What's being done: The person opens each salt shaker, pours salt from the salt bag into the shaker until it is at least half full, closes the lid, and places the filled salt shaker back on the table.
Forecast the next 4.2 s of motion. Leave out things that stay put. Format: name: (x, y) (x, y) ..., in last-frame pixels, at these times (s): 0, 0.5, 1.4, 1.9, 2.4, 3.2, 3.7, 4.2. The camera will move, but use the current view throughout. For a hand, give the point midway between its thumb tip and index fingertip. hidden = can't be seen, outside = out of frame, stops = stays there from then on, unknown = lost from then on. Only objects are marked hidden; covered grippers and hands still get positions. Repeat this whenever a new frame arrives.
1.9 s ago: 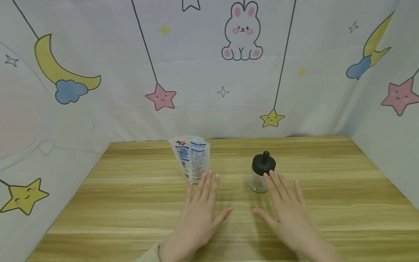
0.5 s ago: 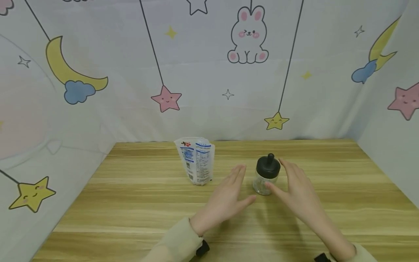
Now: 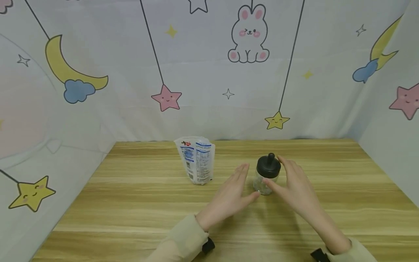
left hand: (249, 176) (252, 173) (259, 170) (263, 171) (263, 171) stops

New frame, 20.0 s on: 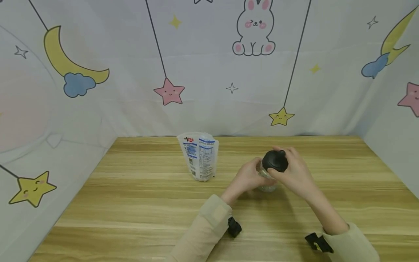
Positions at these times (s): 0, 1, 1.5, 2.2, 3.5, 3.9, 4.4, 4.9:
black salt shaker lid: (275, 162) (278, 163) (282, 164) (288, 167) (296, 174) (299, 179) (300, 185) (299, 188)
right hand: (267, 158) (269, 160) (271, 161) (278, 164) (286, 170) (288, 175) (288, 181) (287, 185)

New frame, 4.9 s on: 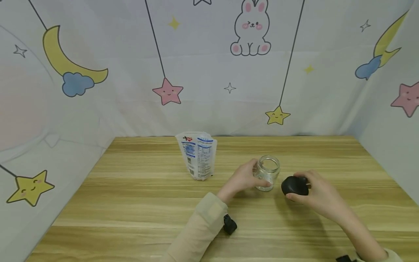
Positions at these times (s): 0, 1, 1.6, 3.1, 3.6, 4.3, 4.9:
black salt shaker lid: (295, 186) (295, 194) (293, 196) (295, 201) stops
right hand: (284, 184) (283, 192) (282, 196) (285, 200) (282, 195) (286, 186) (289, 179)

